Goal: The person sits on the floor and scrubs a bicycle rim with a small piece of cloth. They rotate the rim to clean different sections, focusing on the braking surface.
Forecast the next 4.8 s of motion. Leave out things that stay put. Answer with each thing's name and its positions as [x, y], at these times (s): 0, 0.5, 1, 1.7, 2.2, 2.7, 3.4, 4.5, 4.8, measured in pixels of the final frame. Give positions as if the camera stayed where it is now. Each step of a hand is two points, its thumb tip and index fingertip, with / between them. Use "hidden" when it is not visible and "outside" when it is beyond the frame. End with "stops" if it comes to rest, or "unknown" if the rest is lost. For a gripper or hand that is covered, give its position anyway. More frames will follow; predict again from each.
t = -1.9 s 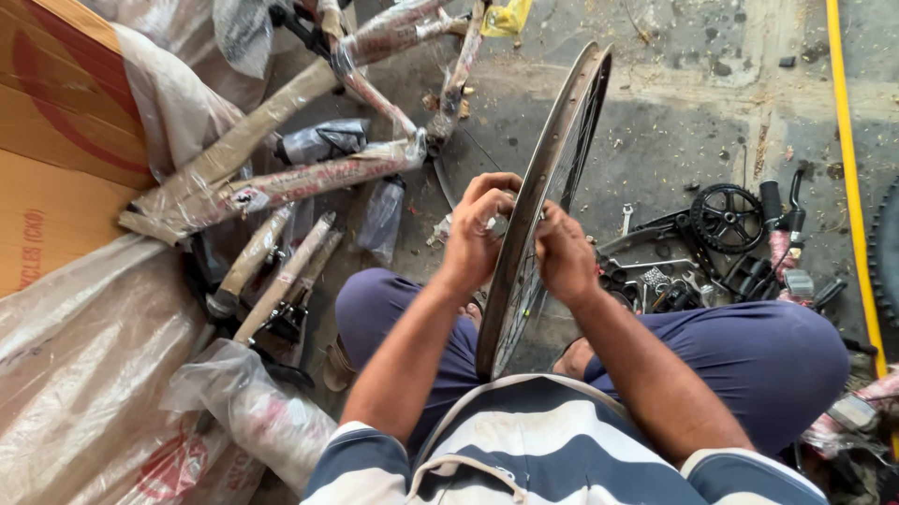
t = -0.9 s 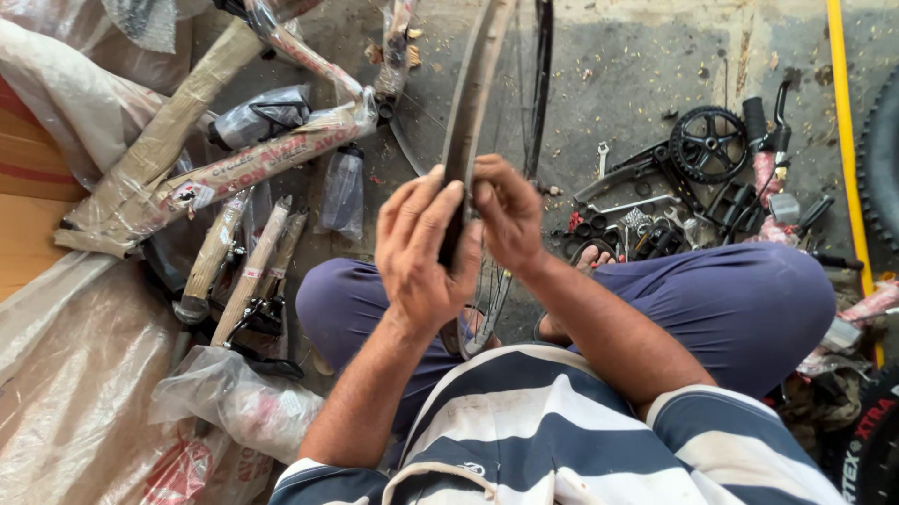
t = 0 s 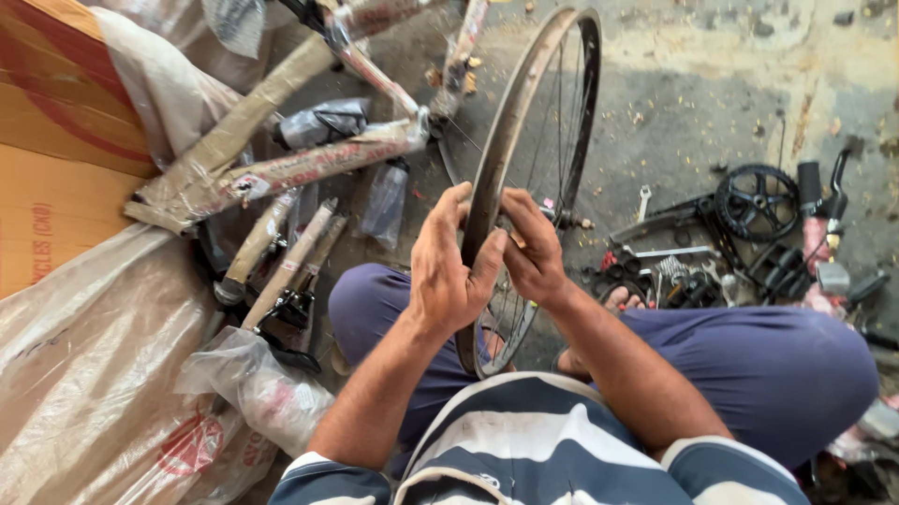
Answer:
spoked bicycle wheel rim: [531, 192] [527, 206] [527, 220] [538, 222] [537, 213] [534, 205] [534, 205] [541, 195] [538, 191]
small silvery-white piece (cloth or spoke key): hidden [510, 207] [511, 208] [517, 217] [522, 223] [523, 216] hidden hidden hidden
left hand: [501, 234]/[462, 184] [511, 249]/[472, 177] [518, 234]/[476, 172] [533, 250]/[493, 180] [522, 246]/[479, 189] [525, 242]/[488, 181] [522, 249]/[484, 175] [540, 248]/[495, 189] [538, 254]/[497, 187]
right hand: [496, 237]/[495, 199] [509, 203]/[499, 207] [511, 213]/[489, 196] [520, 183]/[502, 183] [517, 231]/[512, 196] [535, 206]/[509, 209] [516, 199]/[519, 194] [531, 246]/[536, 203] [541, 207]/[538, 190]

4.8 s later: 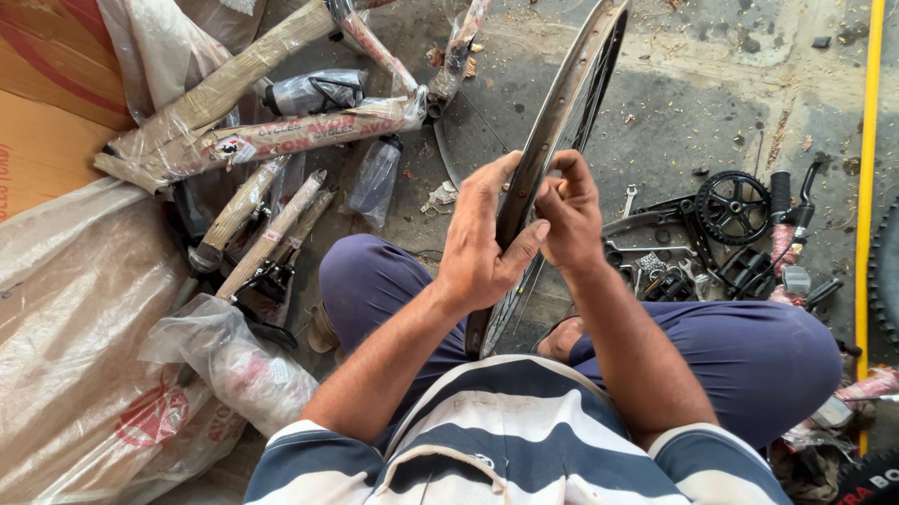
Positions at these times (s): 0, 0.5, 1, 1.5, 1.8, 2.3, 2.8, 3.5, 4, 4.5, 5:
left hand: [543, 228]/[510, 157] [523, 212]/[490, 147] [526, 214]/[488, 157] [532, 217]/[498, 159] [529, 223]/[489, 161] [519, 206]/[490, 142] [526, 214]/[486, 156] [534, 217]/[495, 156] [520, 211]/[492, 147] [520, 209]/[493, 156] [541, 225]/[512, 162]
right hand: [543, 187]/[542, 170] [525, 204]/[513, 182] [523, 211]/[513, 182] [533, 212]/[535, 177] [534, 195]/[525, 178] [513, 215]/[514, 187] [527, 201]/[520, 171] [523, 215]/[527, 174] [531, 205]/[522, 184] [525, 199]/[517, 174] [540, 177]/[530, 175]

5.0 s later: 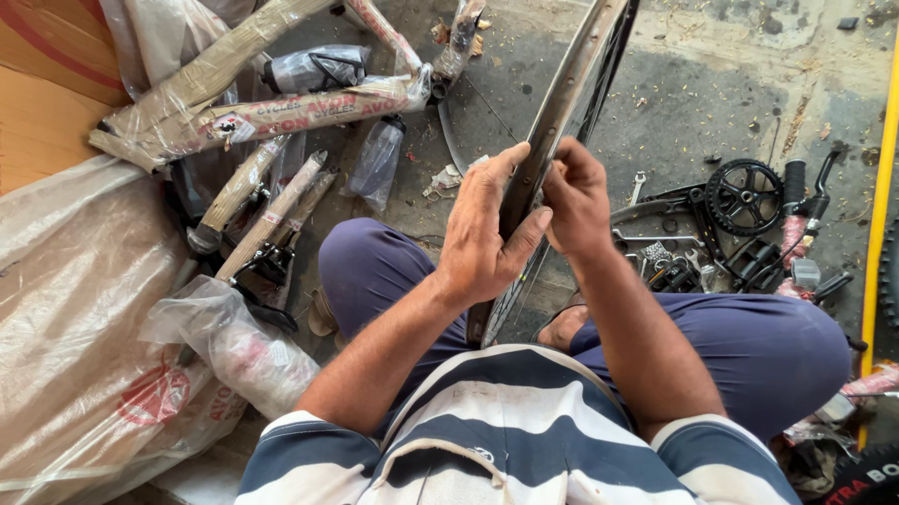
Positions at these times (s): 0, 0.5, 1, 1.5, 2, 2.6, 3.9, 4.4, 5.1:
spoked bicycle wheel rim: [553, 147] [556, 148] [548, 171] [549, 182] [551, 180] [546, 184] [533, 170] [547, 151] [544, 148]
small silvery-white piece (cloth or spoke key): hidden hidden hidden hidden [549, 182] [592, 72] hidden [592, 164] [541, 190]
left hand: [547, 214]/[518, 147] [546, 211]/[514, 145] [541, 214]/[508, 153] [516, 206]/[525, 183] [523, 195]/[529, 175] [516, 196]/[525, 168] [477, 205]/[461, 199] [521, 252]/[527, 171] [529, 238]/[513, 159]
right hand: [546, 163]/[537, 160] [550, 171]/[514, 181] [547, 178]/[539, 157] [533, 216]/[547, 152] [561, 158]/[543, 158] [562, 107]/[595, 82] [515, 81]/[524, 62] [575, 190]/[590, 174] [555, 181]/[537, 163]

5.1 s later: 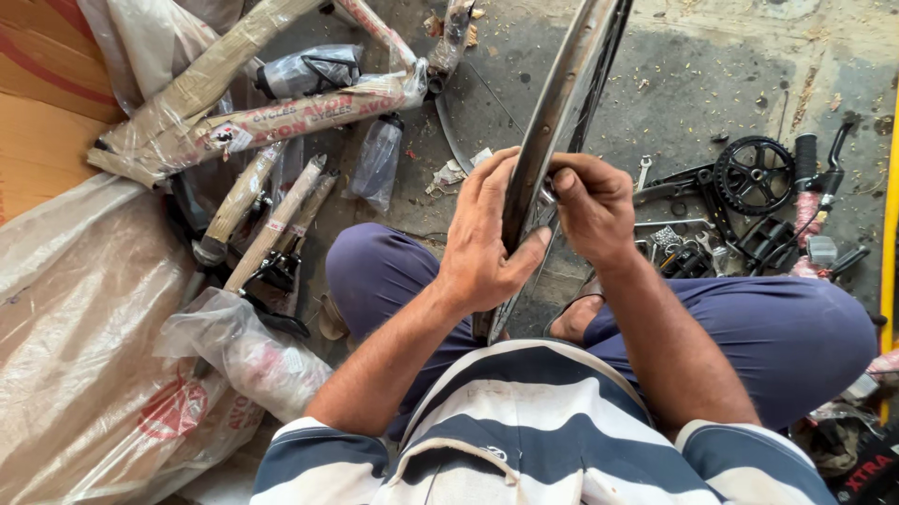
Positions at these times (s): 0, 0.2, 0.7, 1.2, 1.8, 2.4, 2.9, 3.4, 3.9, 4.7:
spoked bicycle wheel rim: [551, 143] [554, 146] [553, 168] [562, 155] [566, 150] [566, 153] [583, 162] [561, 181] [557, 189] [545, 151]
small silvery-white piece (cloth or spoke key): [549, 185] [546, 191] [537, 183] [552, 187] [569, 191] hidden hidden [572, 180] [556, 178] [530, 174]
left hand: [540, 236]/[519, 157] [541, 235]/[520, 155] [540, 237]/[516, 161] [522, 202]/[532, 160] [566, 197]/[538, 177] [533, 212]/[540, 170] [555, 211]/[573, 176] [555, 195]/[552, 163] [454, 207]/[456, 202] [516, 241]/[512, 150]
right hand: [563, 176]/[543, 157] [553, 205]/[539, 168] [550, 188]/[535, 170] [553, 168]/[539, 177] [586, 189]/[558, 172] [582, 173]/[549, 185] [606, 213]/[582, 194] [576, 195]/[565, 181] [565, 203]/[566, 180] [530, 201]/[536, 179]

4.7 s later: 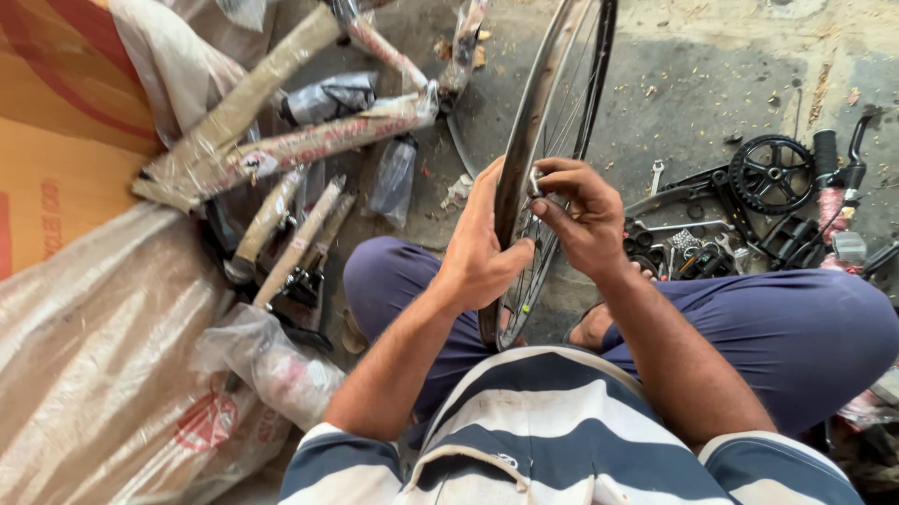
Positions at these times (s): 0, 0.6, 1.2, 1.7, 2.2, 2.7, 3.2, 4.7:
small silvery-white piece (cloth or spoke key): [535, 181] [542, 179] hidden hidden hidden hidden [577, 167] [629, 85]
left hand: [523, 244]/[516, 158] [528, 241]/[503, 151] [536, 232]/[524, 174] [530, 198]/[546, 159] [533, 206]/[526, 167] [538, 182]/[540, 151] [547, 180]/[553, 153] [539, 222]/[527, 177]
right hand: [536, 206]/[542, 185] [551, 173]/[536, 159] [552, 159]/[523, 173] [554, 163]/[534, 167] [580, 167]/[551, 173] [553, 197]/[557, 149] [568, 184]/[587, 169] [634, 104]/[633, 88]

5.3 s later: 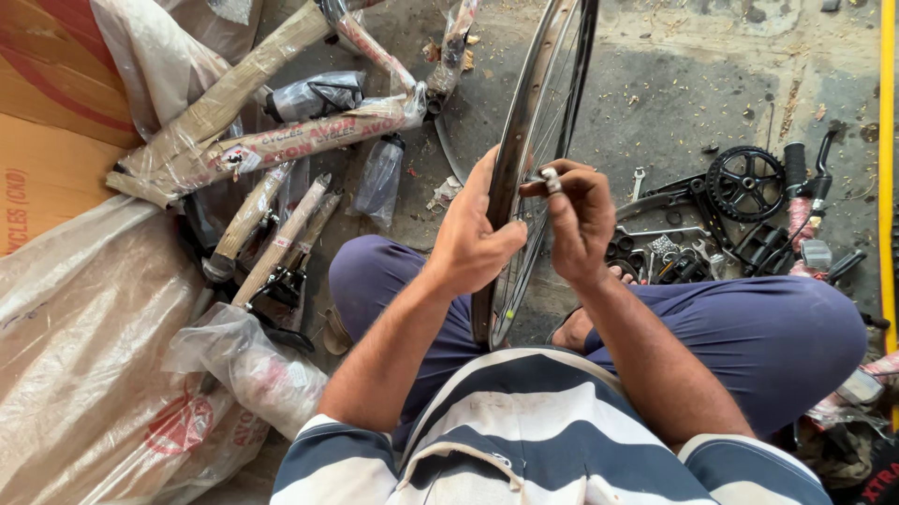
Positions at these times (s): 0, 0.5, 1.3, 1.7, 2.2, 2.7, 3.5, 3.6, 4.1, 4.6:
spoked bicycle wheel rim: [535, 161] [533, 154] [536, 157] [537, 157] [541, 160] [543, 180] [537, 189] [537, 190] [540, 186] [533, 193]
small silvery-white piece (cloth or spoke key): [549, 180] [531, 170] hidden hidden hidden [550, 195] [545, 201] [544, 202] [541, 205] hidden
left hand: [517, 224]/[516, 141] [549, 205]/[514, 129] [537, 207]/[512, 186] [515, 201]/[524, 156] [533, 202]/[529, 172] [531, 211]/[523, 190] [538, 233]/[531, 171] [541, 232]/[530, 179] [538, 227]/[527, 215] [536, 234]/[532, 183]
right hand: [555, 200]/[553, 183] [537, 169]/[524, 154] [536, 165]/[515, 181] [553, 140]/[505, 157] [556, 197]/[528, 174] [548, 193]/[525, 192] [547, 181]/[533, 175] [550, 201]/[532, 181] [535, 213]/[528, 187] [531, 177]/[526, 177]

